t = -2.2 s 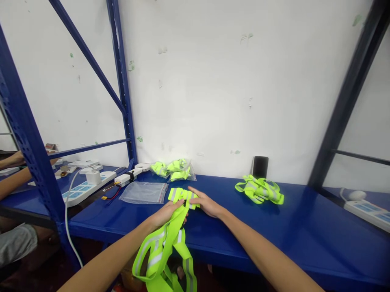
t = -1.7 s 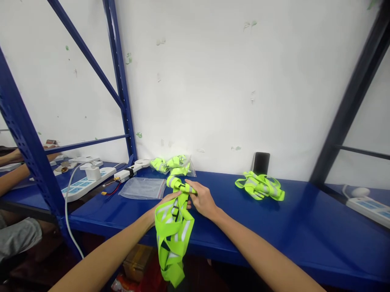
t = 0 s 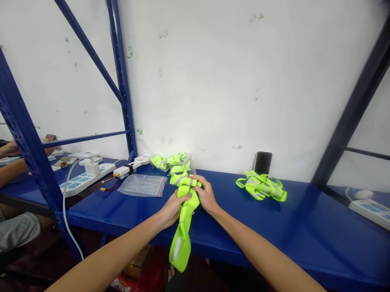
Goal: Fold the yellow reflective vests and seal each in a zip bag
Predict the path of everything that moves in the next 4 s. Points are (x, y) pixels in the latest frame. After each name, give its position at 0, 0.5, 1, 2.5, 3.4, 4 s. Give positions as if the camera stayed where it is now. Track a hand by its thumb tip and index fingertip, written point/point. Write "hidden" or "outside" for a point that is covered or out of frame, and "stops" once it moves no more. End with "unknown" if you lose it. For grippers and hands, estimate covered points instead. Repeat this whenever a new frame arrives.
yellow reflective strap vest: (186, 207) (181, 199) (194, 201) (186, 198) (180, 192) (172, 205)
left hand: (194, 196)/(191, 190) (186, 202)/(187, 188) (190, 207)/(190, 183) (185, 184)/(186, 188) (182, 179)/(179, 177) (175, 197)/(177, 197)
right hand: (195, 184)/(189, 178) (189, 192)/(189, 177) (198, 184)/(200, 171) (186, 201)/(188, 206) (180, 184)/(180, 183) (181, 199)/(173, 195)

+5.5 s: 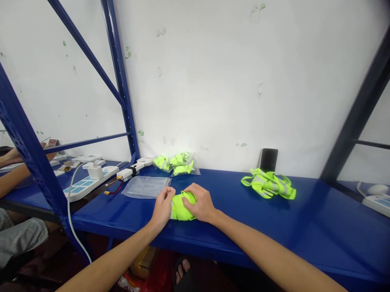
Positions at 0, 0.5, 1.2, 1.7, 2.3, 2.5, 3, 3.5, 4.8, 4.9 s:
yellow reflective strap vest: (182, 207) (188, 198) (195, 191) (192, 197) (193, 198) (194, 200) (192, 203) (182, 199) (178, 202) (164, 204)
clear zip bag: (145, 187) (146, 188) (160, 186) (159, 198) (161, 197) (164, 200) (161, 202) (153, 197) (157, 204) (159, 207)
left hand: (174, 190)/(175, 195) (165, 194)/(164, 186) (178, 198)/(180, 185) (185, 207)/(182, 180) (189, 208)/(190, 185) (196, 214)/(194, 187) (197, 212)/(195, 185) (186, 211)/(185, 181) (186, 213)/(186, 190) (187, 211)/(188, 184)
right hand: (185, 199)/(184, 195) (194, 183)/(198, 191) (203, 179)/(203, 181) (198, 184)/(197, 186) (196, 185)/(196, 187) (195, 185)/(196, 188) (193, 183)/(195, 188) (187, 193)/(183, 194) (180, 202)/(183, 196) (183, 203)/(182, 197)

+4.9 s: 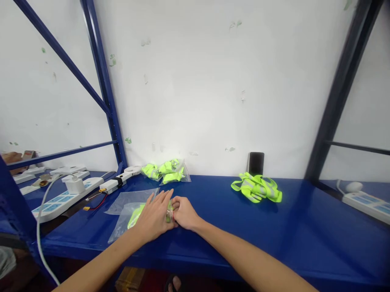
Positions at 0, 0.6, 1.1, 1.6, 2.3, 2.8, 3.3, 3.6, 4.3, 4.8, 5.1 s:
yellow reflective strap vest: (149, 214) (151, 220) (146, 225) (144, 233) (142, 232) (143, 237) (149, 236) (152, 234) (153, 235) (153, 233) (157, 234)
clear zip bag: (143, 219) (152, 221) (149, 225) (149, 230) (147, 229) (148, 231) (153, 230) (155, 228) (157, 230) (157, 228) (161, 228)
left hand: (174, 219)/(175, 191) (180, 198)/(182, 182) (174, 189)/(177, 177) (172, 201)/(175, 196) (167, 200)/(165, 207) (162, 192)/(160, 203) (163, 194)/(163, 203) (166, 192)/(166, 200) (166, 193)/(168, 200) (169, 193)/(169, 200) (174, 193)/(174, 199)
right hand: (170, 212)/(170, 205) (167, 214)/(165, 213) (164, 210)/(165, 214) (171, 205)/(173, 213) (170, 217)/(175, 226) (169, 213)/(175, 211) (172, 210)/(172, 213) (174, 208)/(175, 211) (174, 210)/(174, 212) (174, 208)/(175, 209) (176, 204)/(178, 207)

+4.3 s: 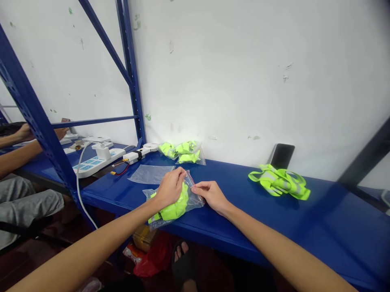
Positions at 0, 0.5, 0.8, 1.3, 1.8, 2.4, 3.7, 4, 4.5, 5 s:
yellow reflective strap vest: (171, 208) (173, 206) (176, 207) (178, 206) (180, 207) (173, 203) (168, 202) stops
clear zip bag: (174, 204) (176, 202) (180, 203) (183, 204) (183, 204) (174, 200) (170, 199) stops
left hand: (185, 172)/(186, 179) (188, 173)/(187, 180) (193, 173)/(192, 179) (197, 177)/(195, 183) (196, 177)/(193, 185) (183, 170)/(182, 179) (182, 170)/(179, 179) stops
right hand: (192, 190)/(191, 192) (192, 187)/(191, 189) (194, 184)/(194, 188) (195, 181)/(195, 185) (195, 180)/(195, 185) (195, 188)/(194, 190) (195, 198)/(197, 198) (194, 195)/(195, 193) (192, 197)/(193, 196) (189, 189)/(190, 193)

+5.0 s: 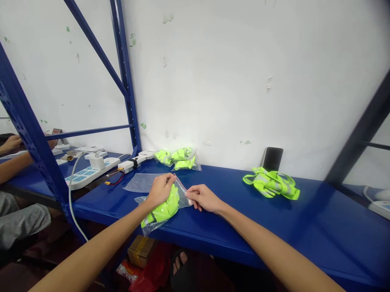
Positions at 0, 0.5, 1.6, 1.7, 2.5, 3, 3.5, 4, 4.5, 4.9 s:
yellow reflective strap vest: (163, 209) (168, 212) (211, 174) (212, 170) (211, 164) stops
clear zip bag: (165, 206) (170, 208) (213, 174) (214, 170) (211, 164) stops
yellow reflective strap vest: (272, 184) (272, 184) (272, 184) (272, 184) (272, 184) (259, 185) (185, 198) (187, 202) (191, 217) (189, 227)
left hand: (176, 176)/(174, 185) (181, 177)/(180, 186) (158, 182)/(159, 178) (157, 187)/(160, 182) (164, 194)/(169, 185) (166, 190)/(172, 185) (177, 174)/(177, 165) (182, 180)/(184, 183) (176, 174)/(186, 195) (182, 192)/(185, 175)
right hand: (186, 196)/(186, 200) (188, 190)/(188, 196) (226, 165)/(224, 173) (227, 167)/(227, 169) (216, 177)/(220, 167) (250, 176)/(256, 178) (208, 207)/(194, 182) (209, 214)/(197, 182) (201, 179)/(196, 170) (198, 180)/(191, 179)

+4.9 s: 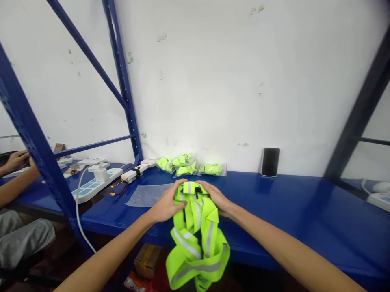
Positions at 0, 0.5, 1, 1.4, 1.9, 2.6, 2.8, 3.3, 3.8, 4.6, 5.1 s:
yellow reflective strap vest: (196, 231) (184, 232) (192, 235) (195, 234) (194, 231) (197, 232) (195, 230) (194, 228) (199, 235) (199, 236) (196, 233)
left hand: (187, 198)/(188, 181) (186, 188)/(193, 196) (187, 192)/(196, 192) (187, 193)/(192, 192) (192, 186)/(193, 184) (189, 192)/(186, 191) (192, 197)/(190, 189) (191, 195)/(189, 188) (192, 196)/(192, 195) (195, 197)/(190, 191) (191, 196)/(190, 184)
right hand: (201, 186)/(195, 185) (198, 195)/(195, 184) (197, 193)/(193, 192) (198, 192)/(196, 191) (205, 184)/(202, 182) (202, 195)/(196, 185) (199, 198)/(195, 187) (199, 194)/(199, 184) (196, 197)/(196, 190) (203, 197)/(195, 188) (201, 196)/(200, 177)

